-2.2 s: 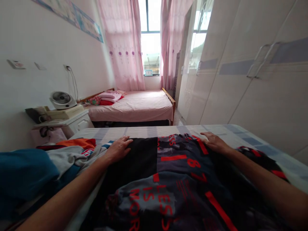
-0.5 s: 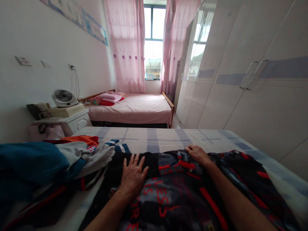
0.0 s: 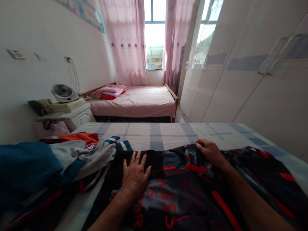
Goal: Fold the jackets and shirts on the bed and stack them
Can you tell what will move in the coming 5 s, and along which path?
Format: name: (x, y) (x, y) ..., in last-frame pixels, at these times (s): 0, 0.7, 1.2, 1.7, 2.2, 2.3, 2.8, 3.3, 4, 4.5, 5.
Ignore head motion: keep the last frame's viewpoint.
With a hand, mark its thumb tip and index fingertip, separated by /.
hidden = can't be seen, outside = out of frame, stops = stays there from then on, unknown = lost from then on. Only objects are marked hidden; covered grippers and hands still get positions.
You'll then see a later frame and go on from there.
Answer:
black jacket with red lettering: (190, 189) (192, 189) (191, 189) (194, 195) (194, 197) (194, 197) (199, 200) (198, 199) (195, 198) (196, 200) (198, 204)
left hand: (149, 166)/(146, 154) (148, 167)/(146, 155) (148, 166)/(145, 155) (147, 166)/(145, 155) (149, 163)/(154, 147) (150, 162)/(158, 147) (154, 184)/(159, 185) (124, 163)/(128, 153) (125, 160)/(122, 156) (120, 165)/(119, 148) (123, 170)/(125, 157)
right hand: (196, 144)/(194, 147) (197, 137)/(195, 139) (196, 142)/(195, 145) (199, 157)/(184, 149) (218, 163)/(202, 158) (219, 165)/(203, 159) (218, 167)/(206, 159) (219, 165)/(209, 161) (216, 172)/(206, 162) (218, 164)/(209, 161) (214, 167)/(205, 155)

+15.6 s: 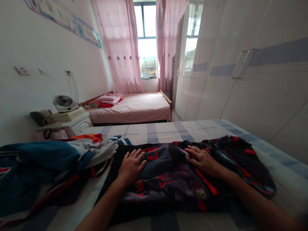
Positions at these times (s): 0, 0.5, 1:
left hand: (146, 161)/(146, 153) (146, 162)/(146, 154) (171, 167)/(170, 154)
right hand: (188, 158)/(185, 150) (244, 157)/(251, 153) (248, 162)/(253, 171)

